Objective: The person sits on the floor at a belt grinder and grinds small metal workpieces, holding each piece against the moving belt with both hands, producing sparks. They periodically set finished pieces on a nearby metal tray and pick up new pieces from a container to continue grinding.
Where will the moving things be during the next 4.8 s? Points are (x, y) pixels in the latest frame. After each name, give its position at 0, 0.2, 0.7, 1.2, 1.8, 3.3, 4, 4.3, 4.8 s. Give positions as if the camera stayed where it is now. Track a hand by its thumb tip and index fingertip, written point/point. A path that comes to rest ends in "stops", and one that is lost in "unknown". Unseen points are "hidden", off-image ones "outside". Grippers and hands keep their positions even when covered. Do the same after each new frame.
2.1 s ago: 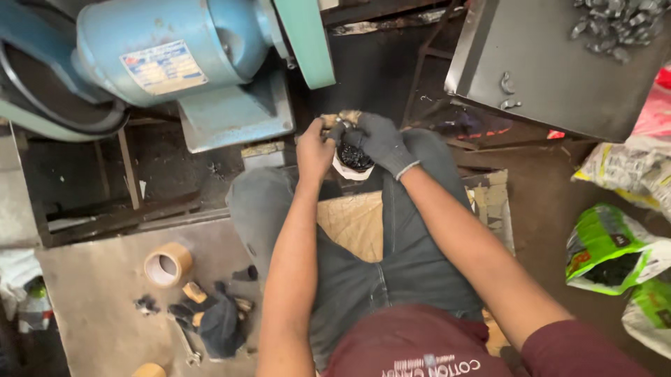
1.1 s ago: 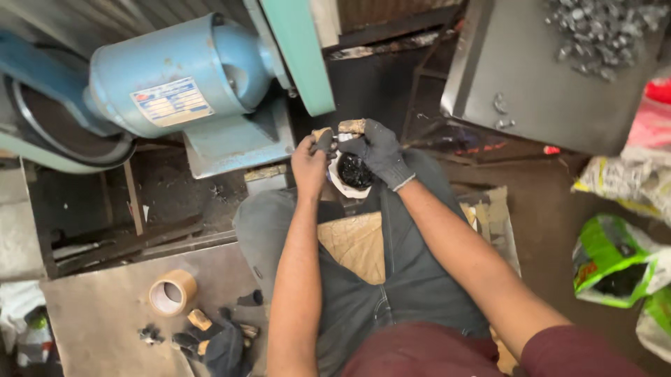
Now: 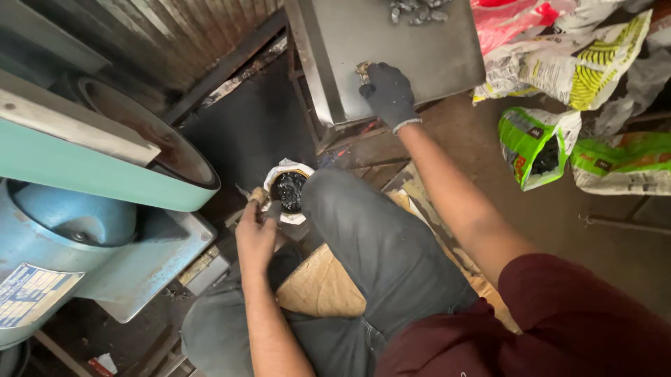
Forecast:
small curved metal workpiece: (363, 75) (294, 113) (263, 219) (247, 219) (226, 195) (228, 182) (233, 197) (228, 194) (234, 189)
left hand: (268, 218)/(258, 202) (263, 198)/(263, 185) (249, 214)/(231, 208) (245, 236)/(219, 218) (229, 219)/(233, 201) (219, 206)/(232, 182) (233, 212)/(225, 207) (231, 211)/(222, 204) (233, 204)/(232, 189)
right hand: (359, 84)/(363, 74) (301, 127)/(295, 118) (271, 220)/(267, 210) (261, 233)/(267, 225) (232, 205)/(238, 201) (233, 167)/(227, 165) (242, 202)/(242, 194) (235, 199)/(234, 190) (239, 180)/(236, 175)

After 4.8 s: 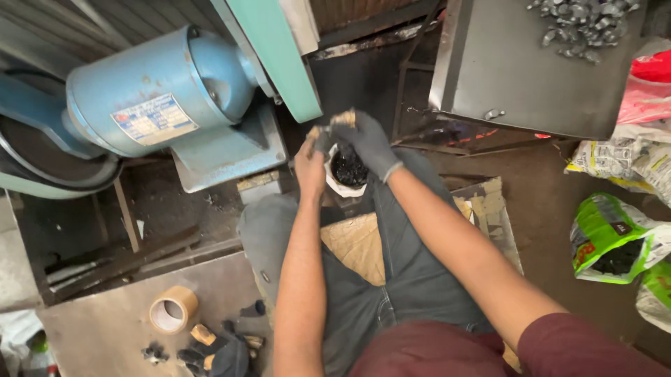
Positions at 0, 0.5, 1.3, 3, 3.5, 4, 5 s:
small curved metal workpiece: (327, 129) (344, 123) hidden hidden hidden (329, 116) (316, 127)
left hand: (317, 143)/(321, 132) (341, 140)/(339, 125) (365, 152)/(369, 126) unknown
right hand: (335, 123)/(334, 119) (363, 117)/(355, 111) (358, 154)/(357, 143) unknown

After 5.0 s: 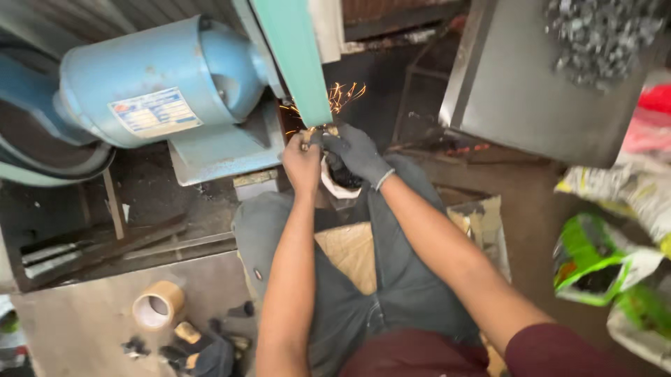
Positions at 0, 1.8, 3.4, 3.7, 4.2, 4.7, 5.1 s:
small curved metal workpiece: hidden hidden (356, 130) (329, 134) (337, 147) (328, 131) (342, 147)
left hand: (313, 141)/(311, 133) (365, 217)/(371, 195) (345, 150)/(333, 115) (321, 148)/(325, 141) (328, 162)/(333, 148) (328, 148)/(323, 131) (322, 156)/(325, 145)

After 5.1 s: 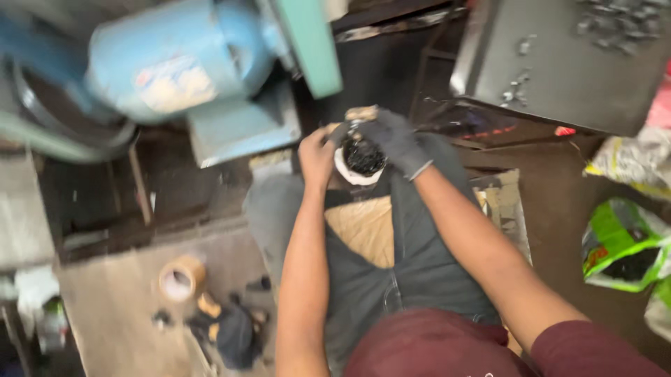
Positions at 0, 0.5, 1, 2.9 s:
small curved metal workpiece: (353, 126) (351, 70) (347, 91) hidden
left hand: (335, 136)/(337, 126) (335, 94)/(342, 80) (334, 106)/(329, 100) (394, 106)/(400, 93)
right hand: (360, 124)/(354, 115) (363, 66)/(357, 59) (349, 96)/(350, 96) unknown

